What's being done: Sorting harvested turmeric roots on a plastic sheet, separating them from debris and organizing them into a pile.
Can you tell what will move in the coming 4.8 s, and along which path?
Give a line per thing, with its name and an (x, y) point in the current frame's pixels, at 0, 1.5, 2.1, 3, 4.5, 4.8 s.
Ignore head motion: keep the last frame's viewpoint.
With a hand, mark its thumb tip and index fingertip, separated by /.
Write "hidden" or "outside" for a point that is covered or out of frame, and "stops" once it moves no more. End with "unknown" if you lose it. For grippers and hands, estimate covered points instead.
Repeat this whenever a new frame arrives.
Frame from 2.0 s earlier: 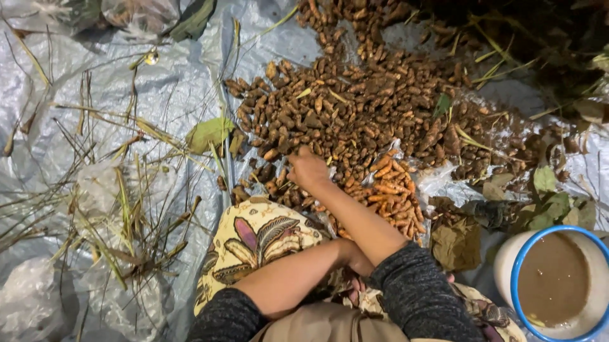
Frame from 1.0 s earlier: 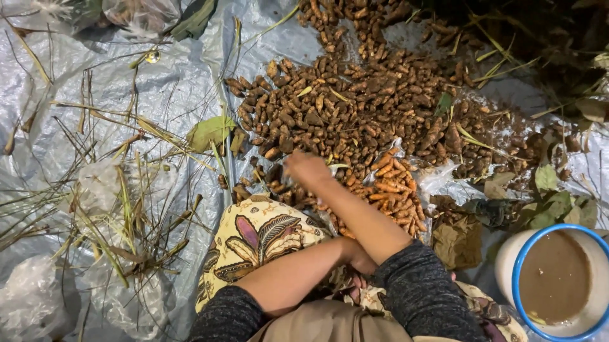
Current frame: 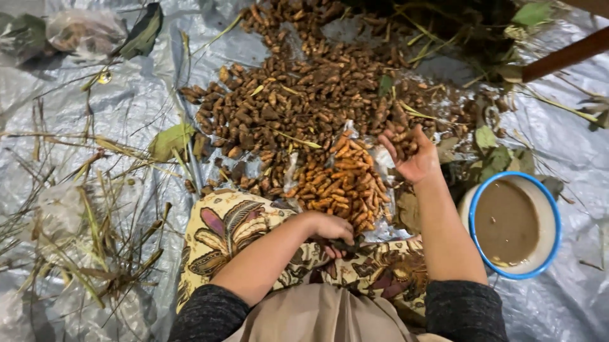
dark crumpled wad: (343, 245) (258, 170) (270, 163) (274, 155) stops
handful of muddy turmeric roots: (403, 141) (505, 244) hidden hidden hidden hidden
handful of muddy turmeric roots: hidden hidden hidden hidden (339, 141) (380, 137)
left hand: (352, 242)/(349, 243) (265, 172)/(263, 166) (278, 167)/(276, 165) (285, 156)/(288, 151) stops
right hand: (422, 121)/(402, 127) (498, 233)/(498, 233) (405, 185)/(407, 170) (319, 136)/(304, 123) (342, 146)/(347, 138) (381, 131)/(380, 129)

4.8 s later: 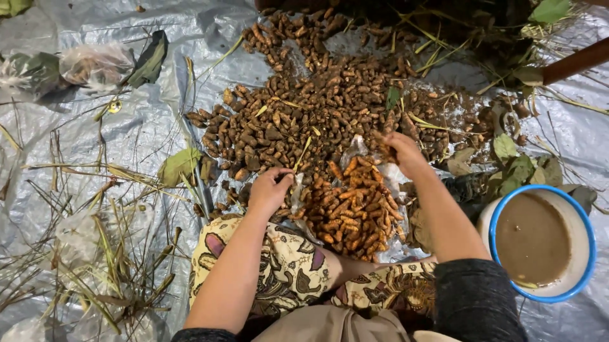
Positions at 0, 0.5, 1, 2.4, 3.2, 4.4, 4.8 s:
handful of muddy turmeric roots: (386, 145) (376, 177) (345, 161) (336, 119) (359, 95) (361, 104) (382, 90)
left hand: (290, 178)/(292, 174) (290, 180)/(292, 174) (285, 180)/(287, 176) (291, 171)/(295, 169) (294, 171)/(300, 167) stops
right hand: (386, 139)/(385, 136) (370, 183)/(375, 175) (339, 164)/(346, 159) (326, 120)/(337, 117) (366, 84)/(362, 84) (352, 114)/(361, 102) (390, 77)/(383, 74)

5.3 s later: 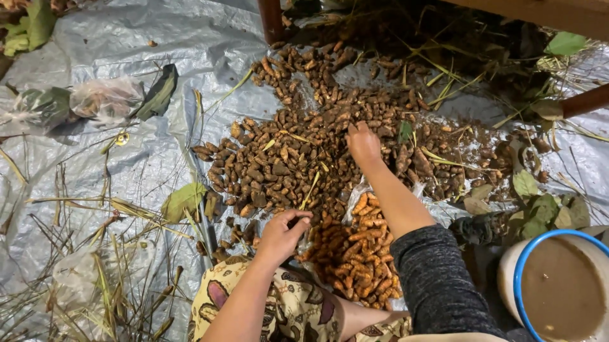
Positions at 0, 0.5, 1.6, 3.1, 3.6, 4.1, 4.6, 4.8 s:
dark crumpled wad: (293, 222) (292, 224) (280, 235) outside stops
handful of muddy turmeric roots: (355, 134) (480, 177) (528, 283) hidden hidden hidden hidden hidden
left hand: (303, 220)/(310, 215) (306, 225)/(311, 219) (293, 235)/(295, 229) outside stops
right hand: (347, 138)/(351, 127) (486, 162)/(484, 156) (522, 274)/(532, 279) (548, 267)/(571, 252) (524, 281)/(540, 267) (561, 299)/(563, 276) (521, 281)/(519, 268) (533, 275)/(532, 267)

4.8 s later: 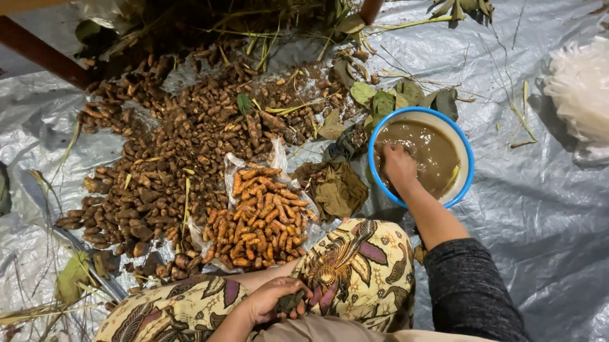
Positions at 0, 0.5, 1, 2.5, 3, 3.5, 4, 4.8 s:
handful of muddy turmeric roots: hidden hidden hidden (404, 152) (410, 155) (416, 158) (422, 161) (385, 158)
right hand: (389, 157)/(388, 152) (387, 185)/(391, 168) (384, 163)/(392, 163) (417, 139)/(409, 139) (397, 186)/(397, 166) (401, 161)/(405, 153) (432, 148)/(433, 139) (394, 168)/(397, 161)

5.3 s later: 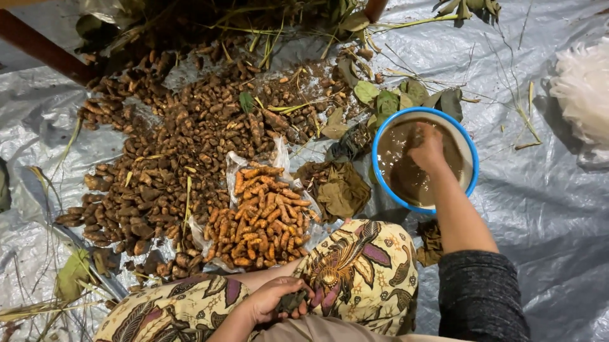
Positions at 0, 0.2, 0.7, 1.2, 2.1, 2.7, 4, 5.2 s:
handful of muddy turmeric roots: hidden hidden hidden (399, 162) (403, 168) hidden (401, 164) (412, 160)
right hand: (413, 154)/(418, 125) (378, 162)/(394, 127) (394, 164)/(396, 152) (402, 145)/(404, 141) (403, 157)/(415, 148) (410, 156)/(411, 147) (405, 153)/(415, 140) (412, 153)/(411, 155)

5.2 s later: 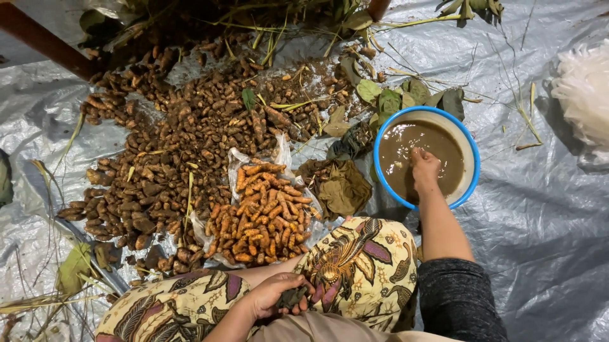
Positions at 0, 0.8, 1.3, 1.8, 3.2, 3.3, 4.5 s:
right hand: (415, 151)/(414, 152) (426, 144)/(415, 145) (430, 138)/(412, 150) (421, 169)/(419, 152) (417, 152)/(422, 154) (410, 166)/(418, 146) (417, 153)/(422, 149)

